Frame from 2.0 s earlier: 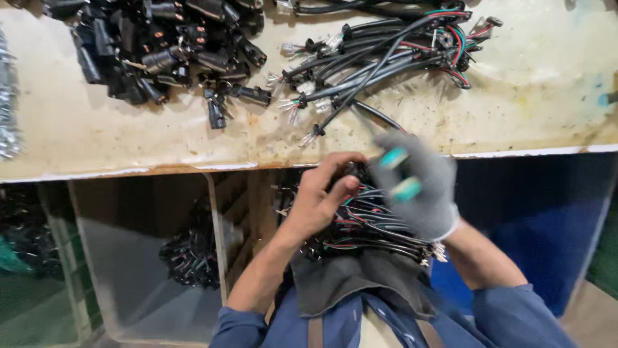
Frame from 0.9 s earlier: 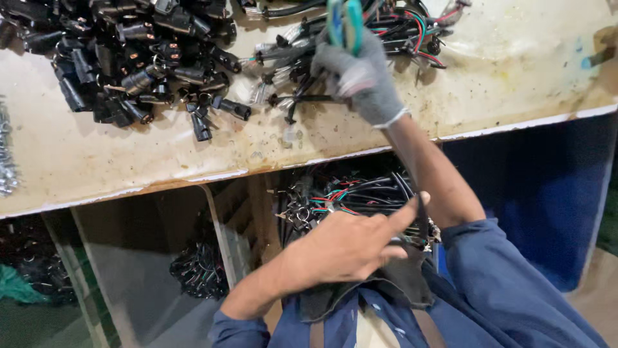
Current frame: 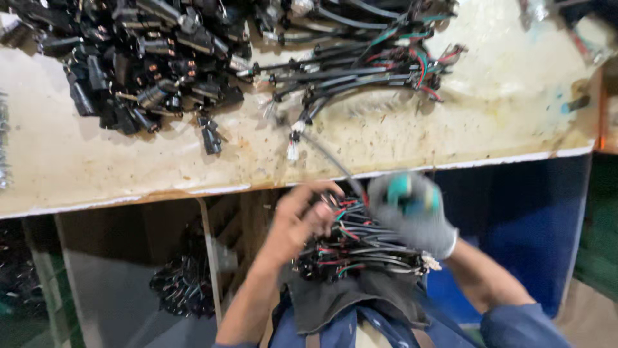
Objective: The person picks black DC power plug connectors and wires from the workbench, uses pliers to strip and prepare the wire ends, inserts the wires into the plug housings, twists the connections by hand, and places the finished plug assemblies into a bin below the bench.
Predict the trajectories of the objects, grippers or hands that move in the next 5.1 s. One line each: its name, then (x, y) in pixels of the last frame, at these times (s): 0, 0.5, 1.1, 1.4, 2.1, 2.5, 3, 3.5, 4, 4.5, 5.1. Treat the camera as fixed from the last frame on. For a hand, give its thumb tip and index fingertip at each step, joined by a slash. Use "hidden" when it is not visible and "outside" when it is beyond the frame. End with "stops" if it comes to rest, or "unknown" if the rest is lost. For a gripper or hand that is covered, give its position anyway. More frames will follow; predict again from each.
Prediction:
teal-handled pliers: (410, 193) (377, 214) (400, 103) (288, 61) (361, 128) (409, 122) (423, 108) (459, 178) (577, 131) (582, 130) (408, 14)
black plug housing: (323, 204) (328, 205) (309, 206) hidden hidden hidden hidden hidden hidden hidden hidden
black cable with colored wires: (330, 159) (307, 132) (282, 131) (414, 238) hidden hidden hidden hidden hidden hidden hidden
black plug housing: hidden hidden hidden hidden hidden (218, 114) (336, 140) (363, 163) (349, 166) (354, 190) (297, 235)
black cable with colored wires: hidden hidden hidden hidden (297, 19) (336, 35) (362, 47) (370, 54) (281, 125) (291, 136) (394, 239)
left hand: (327, 207)/(334, 193) (346, 199)/(348, 190) (321, 199)/(328, 180) (382, 283)/(394, 239) (173, 61)/(172, 30) (215, 121)/(214, 90) (341, 152)/(349, 128) (370, 167)/(378, 150) (365, 168)/(370, 145) (365, 191)/(363, 168) (323, 244)/(326, 208)
right hand: (376, 198)/(376, 193) (345, 207)/(346, 184) (367, 131)/(376, 130) (275, 86)/(279, 67) (374, 107)/(359, 82) (404, 115)/(405, 96) (421, 103)/(436, 89) (418, 154)/(421, 141) (467, 139)/(465, 141) (502, 140)/(483, 162) (429, 1)/outside

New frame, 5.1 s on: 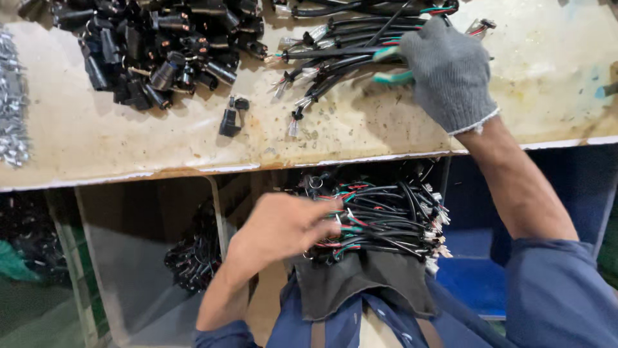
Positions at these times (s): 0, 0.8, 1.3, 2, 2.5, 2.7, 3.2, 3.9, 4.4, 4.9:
teal-handled pliers: (403, 65) (471, 116) (402, 171) (359, 166) (404, 128) (412, 138) (437, 125) (491, 160) (419, 13) (388, 134)
black plug housing: (229, 121) (343, 178) (351, 178) (318, 191) hidden hidden hidden hidden hidden hidden
black cable with colored wires: hidden (369, 95) (348, 106) (306, 123) hidden hidden hidden hidden hidden hidden
black plug housing: hidden hidden hidden hidden hidden hidden (338, 155) (351, 179) (302, 235) hidden
black cable with colored wires: hidden (344, 91) (327, 109) (316, 113) (332, 98) (343, 98) (318, 95) (310, 122) (366, 236) hidden
left hand: (333, 232)/(336, 205) (350, 185)/(346, 154) (364, 178)/(363, 156) (335, 175)/(335, 122) (288, 127)/(296, 109) (254, 49)/(261, 35) (344, 159)/(353, 144) (368, 186)/(370, 160) (313, 235)/(322, 205) (215, 16)/outside
right hand: (419, 56)/(416, 52) (422, 127)/(428, 122) (385, 160)/(387, 152) (360, 154)/(363, 130) (413, 136)/(400, 116) (397, 130)/(410, 122) (399, 126)/(400, 123) (418, 144)/(417, 150) (426, 11)/(429, 3) (390, 132)/(394, 122)

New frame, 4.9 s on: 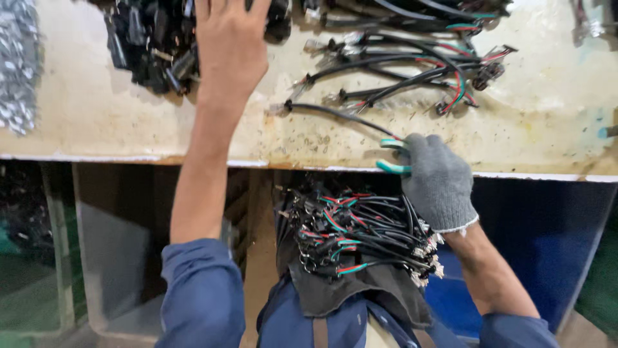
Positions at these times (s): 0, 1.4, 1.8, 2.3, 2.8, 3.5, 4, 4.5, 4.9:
teal-handled pliers: (402, 157) (450, 148) (422, 112) (449, 109) (432, 136) (479, 191) (456, 137) (511, 92) (430, 148)
black cable with colored wires: (343, 115) (345, 147) hidden hidden hidden hidden hidden hidden hidden
black plug housing: hidden hidden hidden hidden (235, 87) (339, 187) (356, 202) hidden hidden
black cable with colored wires: (417, 46) (417, 46) (418, 51) (407, 53) (399, 57) (304, 130) (328, 161) (381, 262) hidden
black cable with colored wires: hidden hidden hidden hidden hidden (409, 74) (409, 74) (385, 97) (370, 111)
left hand: (252, 26)/outside (357, 221)/(379, 185) (299, 188)/(309, 164) (249, 87)/(258, 72) (263, 103)/(248, 73) (355, 198)/(357, 174) (343, 214)/(369, 171) (311, 256)/(330, 226) (242, 53)/(255, 52)
right hand: (403, 155)/(410, 146) (417, 163)/(421, 161) (416, 107)/(434, 112) (441, 111)/(446, 109) (426, 131)/(435, 126) (403, 180)/(403, 177) (417, 133)/(415, 130) (489, 93)/(495, 85) (432, 151)/(441, 138)

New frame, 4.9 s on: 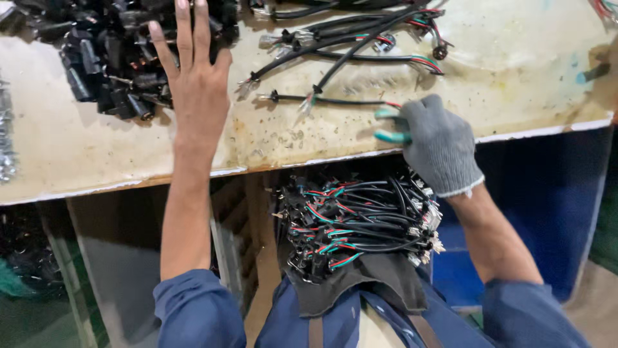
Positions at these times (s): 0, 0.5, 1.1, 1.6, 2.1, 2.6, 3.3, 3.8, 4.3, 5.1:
teal-handled pliers: (401, 126) (421, 112) (380, 166) (406, 82) (377, 21) (386, 61) (382, 89) (373, 98) (369, 199) (350, 222)
black plug housing: hidden (228, 96) (329, 176) (337, 188) (317, 235) hidden hidden hidden hidden hidden
black cable with colored wires: (338, 101) (359, 86) (311, 104) (316, 119) (382, 242) hidden hidden hidden hidden hidden
black plug housing: hidden hidden hidden hidden hidden hidden (268, 139) (286, 125) (326, 186) (322, 191)
black cable with colored wires: hidden hidden hidden hidden hidden hidden (335, 38) (333, 59) (296, 121) (294, 129)
left hand: (202, 66)/(215, 63) (246, 113)/(243, 82) (339, 175)/(340, 157) (352, 196)/(345, 152) (321, 260)/(338, 238) (205, 28)/(211, 1) (272, 135)/(281, 129) (289, 130)/(292, 115) (344, 181)/(346, 163) (338, 187)/(343, 173)
right hand: (403, 129)/(409, 114) (411, 113)/(425, 109) (350, 176)/(357, 171) (369, 109)/(379, 102) (396, 19)/(390, 6) (397, 60)/(392, 52) (375, 99)/(386, 77) (379, 98)/(381, 84) (350, 180)/(351, 176) (351, 205)/(339, 192)

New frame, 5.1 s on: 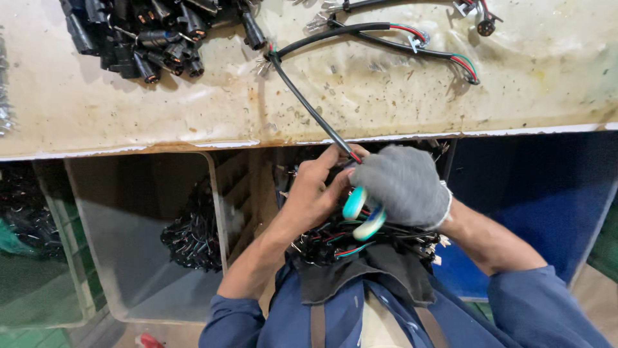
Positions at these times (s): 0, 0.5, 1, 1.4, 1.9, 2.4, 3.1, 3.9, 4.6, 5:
teal-handled pliers: (365, 208) (508, 164) (474, 82) (414, 83) (532, 88) (406, 51) (426, 126) (507, 150) (459, 76) (457, 82)
black plug housing: (338, 174) (354, 187) (346, 218) (346, 218) (346, 218) hidden hidden hidden hidden hidden
black cable with colored wires: (307, 106) (313, 127) (397, 233) (397, 233) hidden hidden hidden hidden hidden hidden
black plug housing: hidden hidden hidden hidden hidden (263, 180) (341, 156) (354, 179) hidden hidden
black cable with colored wires: (336, 32) (336, 32) (336, 32) (336, 32) (336, 32) (324, 34) (320, 80) (313, 141) hidden hidden
black plug housing: (251, 30) (251, 30) (251, 30) (251, 30) (251, 30) (251, 30) (251, 30) (251, 30) (261, 31) (316, 121)
black cable with colored wires: (406, 47) (406, 47) (406, 47) (406, 47) (406, 47) (406, 47) (406, 47) (406, 47) (390, 45) (396, 47)
left hand: (356, 171)/(362, 157) (375, 196)/(377, 168) (332, 188)/(341, 172) (331, 169)/(336, 159) (325, 134)/(321, 106) (270, 173)/(278, 177) (355, 170)/(357, 142) (369, 180)/(372, 158) (254, 56)/(281, 24) (338, 120)/(313, 94)
right hand: (368, 190)/(357, 176) (455, 167)/(455, 164) (443, 84)/(452, 78) (410, 78)/(420, 69) (471, 65)/(479, 57) (404, 51)/(416, 52) (394, 138)/(394, 116) (434, 141)/(433, 126) (457, 85)/(473, 75) (466, 76)/(472, 62)

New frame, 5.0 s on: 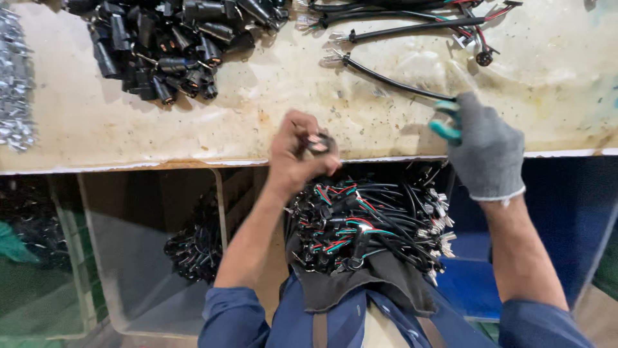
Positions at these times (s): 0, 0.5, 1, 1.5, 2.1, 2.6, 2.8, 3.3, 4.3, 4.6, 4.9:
teal-handled pliers: (449, 120) (411, 179) (488, 168) (418, 13) (563, 57) (470, 101) (472, 121) (489, 105) (457, 111) (411, 108) (404, 143)
black plug housing: (319, 145) (351, 185) (352, 200) (325, 225) hidden hidden hidden hidden hidden hidden hidden
black cable with colored wires: (394, 83) (318, 134) (324, 147) (396, 234) hidden hidden hidden hidden hidden hidden hidden
black cable with colored wires: hidden hidden hidden hidden (384, 93) (384, 93) (388, 100) (405, 89) (413, 205) hidden hidden
black plug housing: hidden hidden hidden hidden hidden hidden hidden (239, 110) (239, 110) (239, 110) (260, 126)
black cable with colored wires: hidden hidden hidden hidden (366, 70) (366, 70) (366, 70) (366, 70) (366, 70) (360, 66) (349, 87)
left hand: (338, 153)/(315, 129) (366, 194)/(367, 168) (373, 208)/(376, 180) (330, 262)/(347, 220) (245, 94)/(227, 70) (280, 75)/(266, 54) (294, 51)/(274, 41) (362, 168)/(371, 149) (358, 216)/(388, 178) (303, 191)/(309, 171) (263, 135)/(247, 114)
right hand: (458, 114)/(463, 102) (376, 167)/(378, 164) (421, 162)/(419, 171) (430, 13)/(424, 3) (511, 52)/(515, 35) (471, 96)/(474, 75) (472, 110)/(480, 103) (461, 113)/(474, 110) (432, 122)/(434, 113) (407, 114)/(423, 111) (408, 143)/(407, 131)

